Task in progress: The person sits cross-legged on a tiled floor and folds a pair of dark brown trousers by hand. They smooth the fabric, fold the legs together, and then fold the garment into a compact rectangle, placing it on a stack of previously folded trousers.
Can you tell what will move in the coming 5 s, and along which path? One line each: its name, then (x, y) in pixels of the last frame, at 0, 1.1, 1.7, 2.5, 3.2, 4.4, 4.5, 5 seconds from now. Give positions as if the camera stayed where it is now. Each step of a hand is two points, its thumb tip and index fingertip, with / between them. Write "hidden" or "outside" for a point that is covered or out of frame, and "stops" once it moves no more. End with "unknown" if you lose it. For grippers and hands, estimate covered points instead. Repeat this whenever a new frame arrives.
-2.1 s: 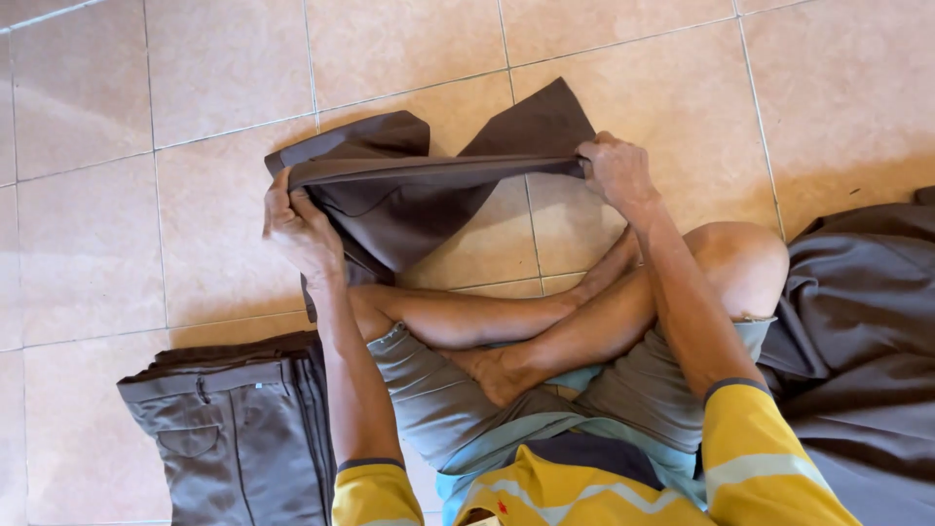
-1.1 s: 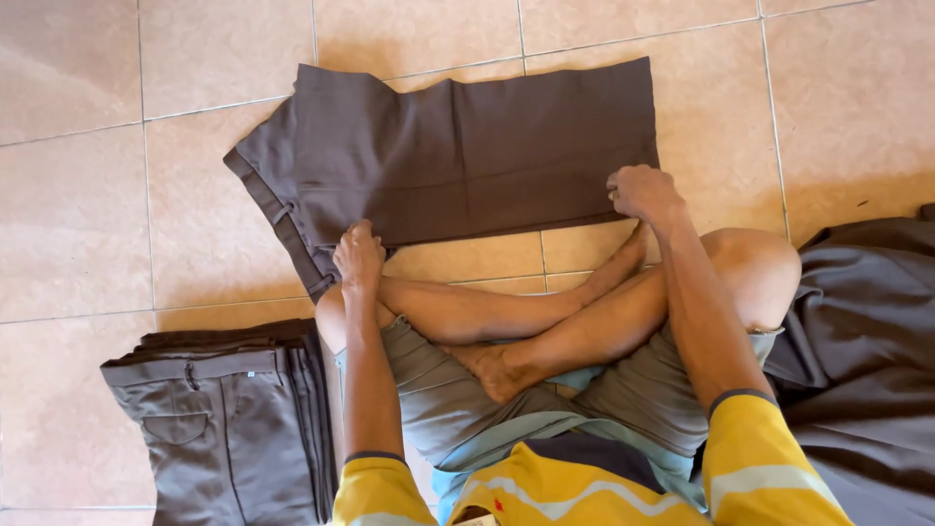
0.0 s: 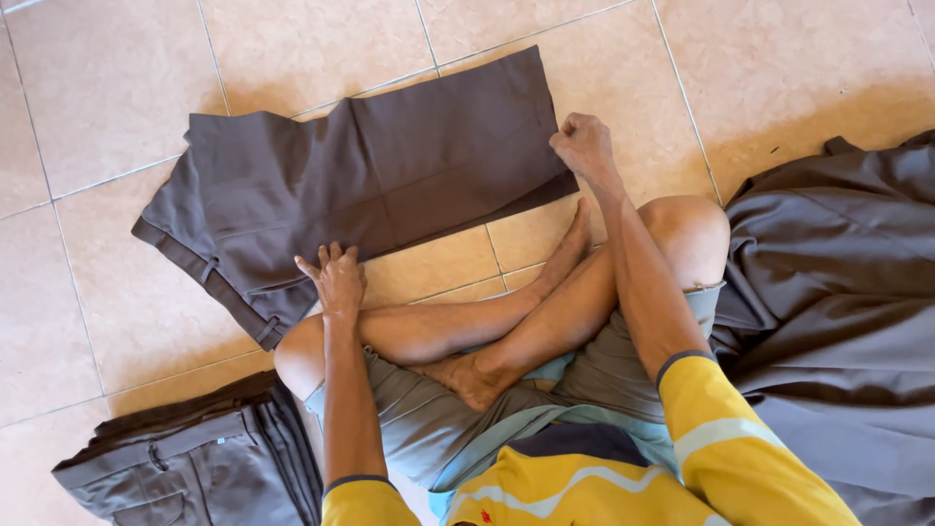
dark brown trousers: (358, 175) (352, 183) (357, 187) (316, 203) (365, 178) (369, 185) stops
left hand: (359, 268)/(355, 254) (369, 271)/(366, 258) (379, 270)/(364, 244) (385, 269)/(370, 239) (398, 262)/(383, 239) (394, 261)/(379, 249) (397, 265)/(383, 255) (400, 268)/(387, 257)
right hand: (559, 142)/(563, 147) (556, 152)/(564, 150) (573, 147)/(581, 144) (451, 148)/(448, 147) (576, 132)/(608, 119) (581, 137)/(596, 129) (565, 131)/(587, 125) (468, 201)/(468, 189)

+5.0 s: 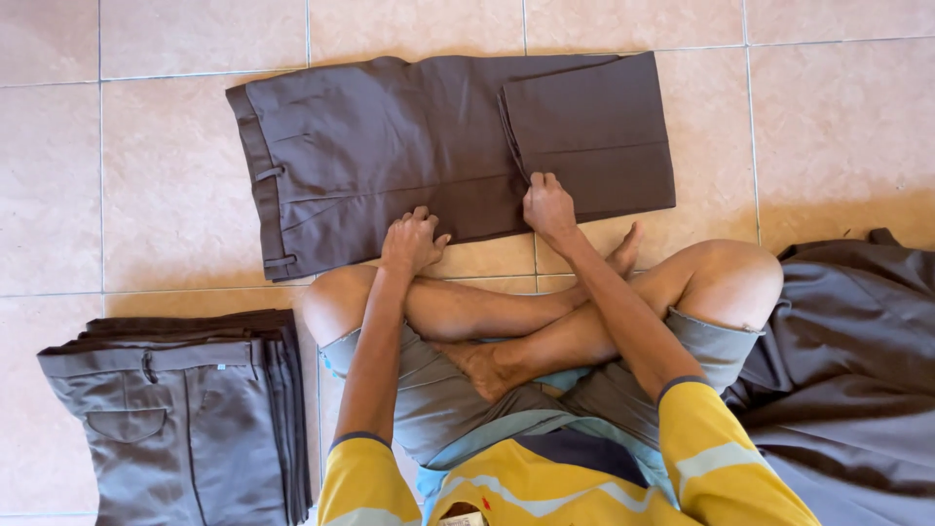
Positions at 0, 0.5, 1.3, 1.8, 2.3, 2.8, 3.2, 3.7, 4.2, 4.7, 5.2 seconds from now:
dark brown trousers: (446, 150) (438, 152) (445, 153) (460, 158) (415, 155) (416, 159) (436, 163) (472, 155) (456, 158) (450, 155) (449, 154)
left hand: (445, 240)/(434, 227) (443, 223)/(433, 222) (470, 209)/(461, 208) (476, 221)/(477, 201) (486, 227)/(490, 218) (499, 246)/(498, 246) (494, 258)/(498, 261) (410, 196)/(392, 198) (374, 219)/(374, 217) (375, 208)/(356, 215) (382, 178)/(365, 176)
right hand: (529, 193)/(533, 181) (595, 160)/(606, 150) (633, 159)/(643, 160) (660, 144)/(673, 146) (486, 72)/(489, 65) (511, 179)/(518, 185) (542, 180)/(546, 195) (575, 165)/(577, 177) (539, 181)/(558, 184) (499, 197)/(517, 162) (506, 188)/(531, 157)

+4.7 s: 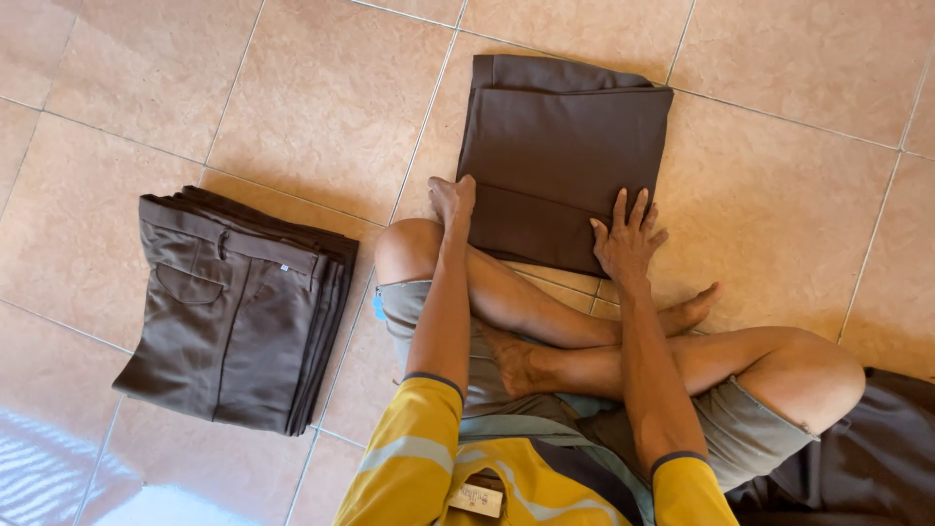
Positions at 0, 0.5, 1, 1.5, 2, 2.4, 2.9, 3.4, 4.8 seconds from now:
dark brown trousers: (561, 161) (560, 159) (500, 75) (548, 142) (551, 143) (569, 150) (580, 153) (590, 160) (619, 159)
left hand: (469, 185)/(448, 185) (488, 159)/(473, 152) (543, 79)/(569, 63) (559, 247)/(551, 221) (522, 230)/(508, 205) (519, 193)/(516, 189) (475, 186)/(459, 180) (491, 205)/(482, 205) (522, 209)/(524, 207)
right hand: (594, 217)/(625, 189) (603, 210)/(638, 191) (614, 211)/(644, 192) (642, 220)/(651, 209) (583, 224)/(592, 231) (606, 221)/(621, 236) (641, 225)/(646, 236) (670, 235)/(677, 240) (557, 263)/(585, 249)

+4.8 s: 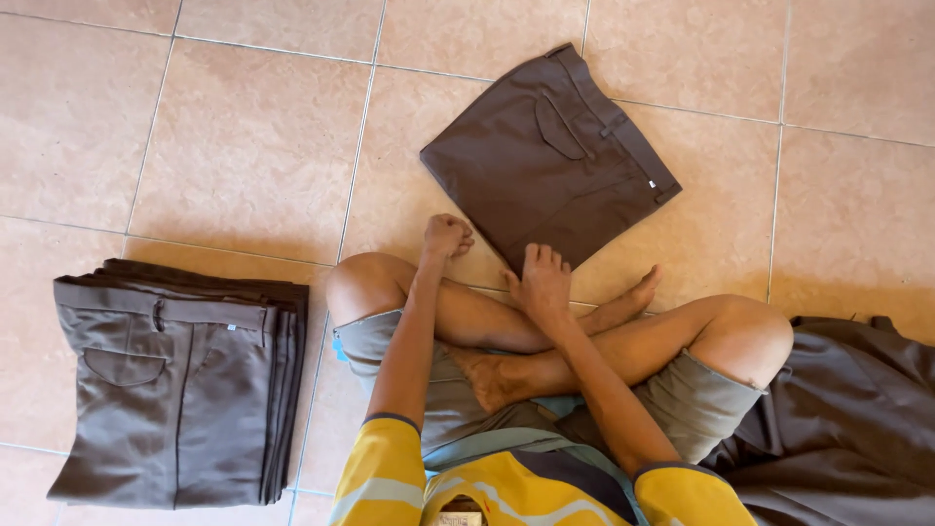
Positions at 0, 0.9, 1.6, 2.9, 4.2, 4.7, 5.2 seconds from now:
dark brown trousers: (549, 168) (554, 179) (552, 173) (501, 167) (515, 181) stops
left hand: (468, 228)/(469, 226) (431, 202)/(431, 207) (468, 226)/(461, 227) (472, 203)/(450, 193) (497, 224)/(457, 183) (474, 220)/(430, 183) (460, 228)/(430, 198)
right hand: (510, 275)/(534, 257) (552, 299)/(552, 296) (530, 292)/(529, 284) (569, 245)/(588, 250) (552, 233)/(582, 208) (568, 226)/(601, 210) (565, 225)/(609, 210)

